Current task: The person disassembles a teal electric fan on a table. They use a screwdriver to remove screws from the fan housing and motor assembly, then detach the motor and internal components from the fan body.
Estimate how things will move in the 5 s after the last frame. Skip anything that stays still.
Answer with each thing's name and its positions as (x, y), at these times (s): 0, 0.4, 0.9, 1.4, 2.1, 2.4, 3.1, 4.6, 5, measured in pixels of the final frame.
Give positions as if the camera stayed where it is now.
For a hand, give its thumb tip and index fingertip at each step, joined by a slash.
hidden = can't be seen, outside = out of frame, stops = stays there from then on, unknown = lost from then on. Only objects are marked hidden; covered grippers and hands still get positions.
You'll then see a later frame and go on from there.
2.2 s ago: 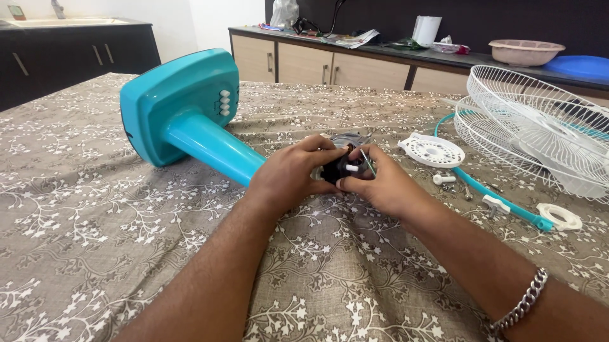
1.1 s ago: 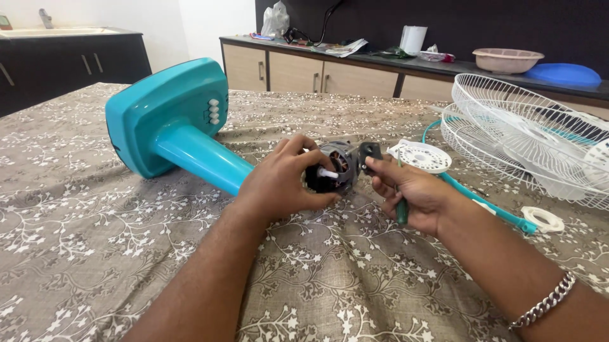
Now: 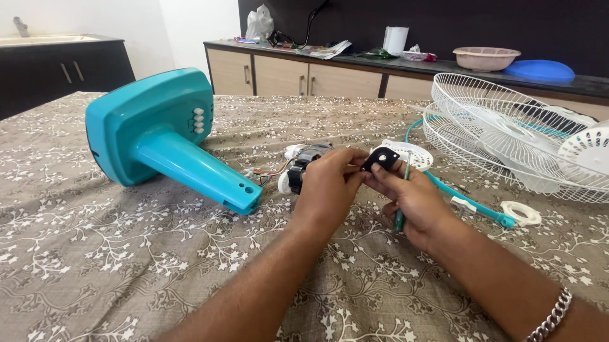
green-handled screwdriver: (402, 198) (402, 195) (402, 197) (404, 196) (424, 187) (464, 185) (457, 172) (330, 180) (362, 192)
black gearbox cover plate: (382, 160) (381, 164) (380, 165) (377, 166) (408, 151) (433, 151) (433, 178) (433, 184) (433, 184)
white plastic oscillation pin: (308, 181) (308, 181) (308, 181) (308, 181) (308, 181) (308, 181) hidden (297, 172) (316, 157)
small metal screw: hidden hidden hidden (357, 170) (383, 171) hidden hidden hidden hidden
left hand: (365, 173)/(365, 151) (363, 178)/(365, 160) (364, 176)/(364, 162) (362, 175)/(361, 159) (382, 180)/(375, 173) (411, 195)/(405, 189) (385, 133)/(377, 126) (299, 190)/(287, 158) (298, 191)/(293, 161)
right hand: (379, 169)/(375, 167) (377, 171)/(373, 170) (375, 173)/(374, 172) (375, 174)/(381, 174) (400, 159)/(401, 159) (438, 155)/(433, 158) (434, 182)/(444, 176) (315, 178)/(322, 188) (341, 157)/(337, 171)

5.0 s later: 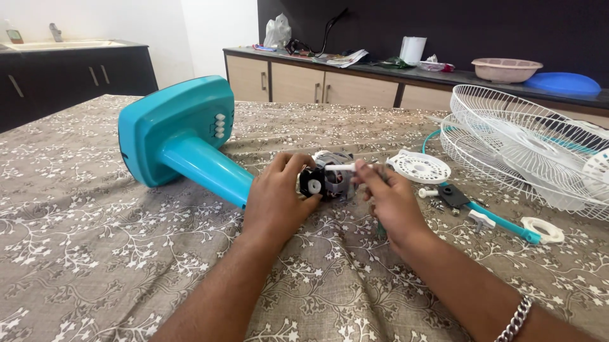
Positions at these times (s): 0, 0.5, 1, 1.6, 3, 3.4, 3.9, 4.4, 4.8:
grey fan motor assembly: (326, 177) (329, 176) (329, 176) (329, 177) (340, 177) (342, 176) (332, 177) stops
green-handled screwdriver: (380, 201) (386, 216) (384, 216) (375, 221) (486, 171) (492, 182) (478, 187) (517, 175) (502, 171)
black gearbox cover plate: (452, 196) (452, 196) (452, 196) (452, 196) (452, 196) (452, 196) (452, 193) (474, 180) (470, 195)
white plastic oscillation pin: (341, 167) (366, 169) (370, 177) (371, 196) (472, 177) (466, 194) hidden hidden hidden
small whitish gear: (314, 186) (315, 189) (313, 189) (312, 193) hidden hidden hidden (473, 201) (473, 201)
left hand: (315, 199)/(311, 168) (317, 204)/(316, 188) (315, 204)/(311, 184) (315, 211)/(314, 189) (349, 169)/(332, 162) (346, 169)/(332, 162) (324, 205)/(309, 164) (333, 219)/(313, 169) (330, 216)/(316, 165)
right hand: (359, 166)/(355, 180) (386, 164)/(373, 179) (387, 172)/(369, 180) (365, 179)/(357, 189) (450, 183)/(466, 179) (456, 187)/(470, 190) (442, 203)/(456, 186) (481, 175)/(488, 173) (473, 181)/(485, 180)

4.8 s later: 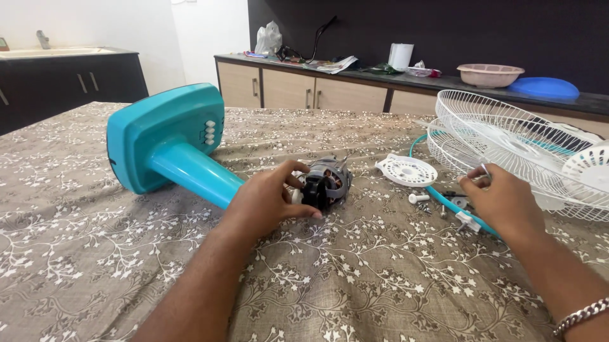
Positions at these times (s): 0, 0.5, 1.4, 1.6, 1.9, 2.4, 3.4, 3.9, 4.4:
teal fan base with neck: (174, 151) (174, 151) (178, 151) (182, 148) (152, 148) (167, 148) (159, 149) (174, 152) (171, 153)
green-handled screwdriver: (487, 174) hidden hidden hidden hidden hidden hidden (374, 178) (379, 177)
left hand: (319, 221)/(305, 170) (298, 214)/(303, 176) (244, 175)/(232, 182) (249, 171)/(238, 175) (231, 158)/(232, 158) (227, 168)/(232, 163) (196, 160)/(209, 160) (223, 169)/(168, 184) (338, 202)/(315, 164)
right hand: (460, 183)/(472, 183) (394, 189)/(395, 188) (311, 200)/(328, 154) (314, 207)/(333, 162) (320, 207)/(338, 166) (319, 208)/(336, 166) (319, 217)/(337, 163) (352, 167)/(356, 168) (366, 180)/(355, 175)

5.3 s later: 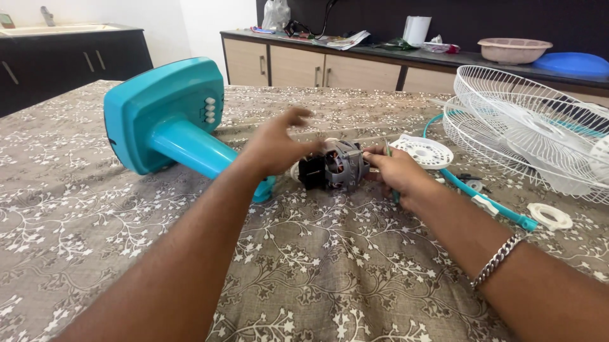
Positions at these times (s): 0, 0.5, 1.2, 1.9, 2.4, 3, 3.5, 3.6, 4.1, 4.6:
teal fan base with neck: (174, 131) (178, 130) (159, 126) (175, 133) (165, 140) (178, 139) (179, 135) (183, 136) (200, 131) (231, 151)
grey fan motor assembly: (334, 165) (334, 166) (334, 166) (333, 169) (336, 153) (331, 151) (322, 143) (323, 143) (316, 131) (304, 136)
green-handled screwdriver: (392, 176) (397, 170) (395, 174) (383, 161) (356, 125) (319, 104) (339, 145) (340, 149) (341, 128) (374, 97)
left hand: (326, 148)/(309, 113) (206, 138)/(163, 153) (192, 124)/(204, 132) (222, 142)/(220, 146) (224, 145)/(218, 146) (242, 171)/(229, 187) (190, 140)/(118, 77) (173, 139)/(123, 89) (180, 122)/(139, 82) (224, 134)/(182, 83)
right hand: (368, 156)/(364, 155) (371, 148)/(372, 159) (372, 150)/(370, 157) (372, 139)/(361, 145) (328, 105)/(320, 112) (307, 116)/(318, 113) (312, 165)/(350, 134) (311, 165)/(351, 141) (313, 143)/(324, 124) (345, 104)/(345, 112)

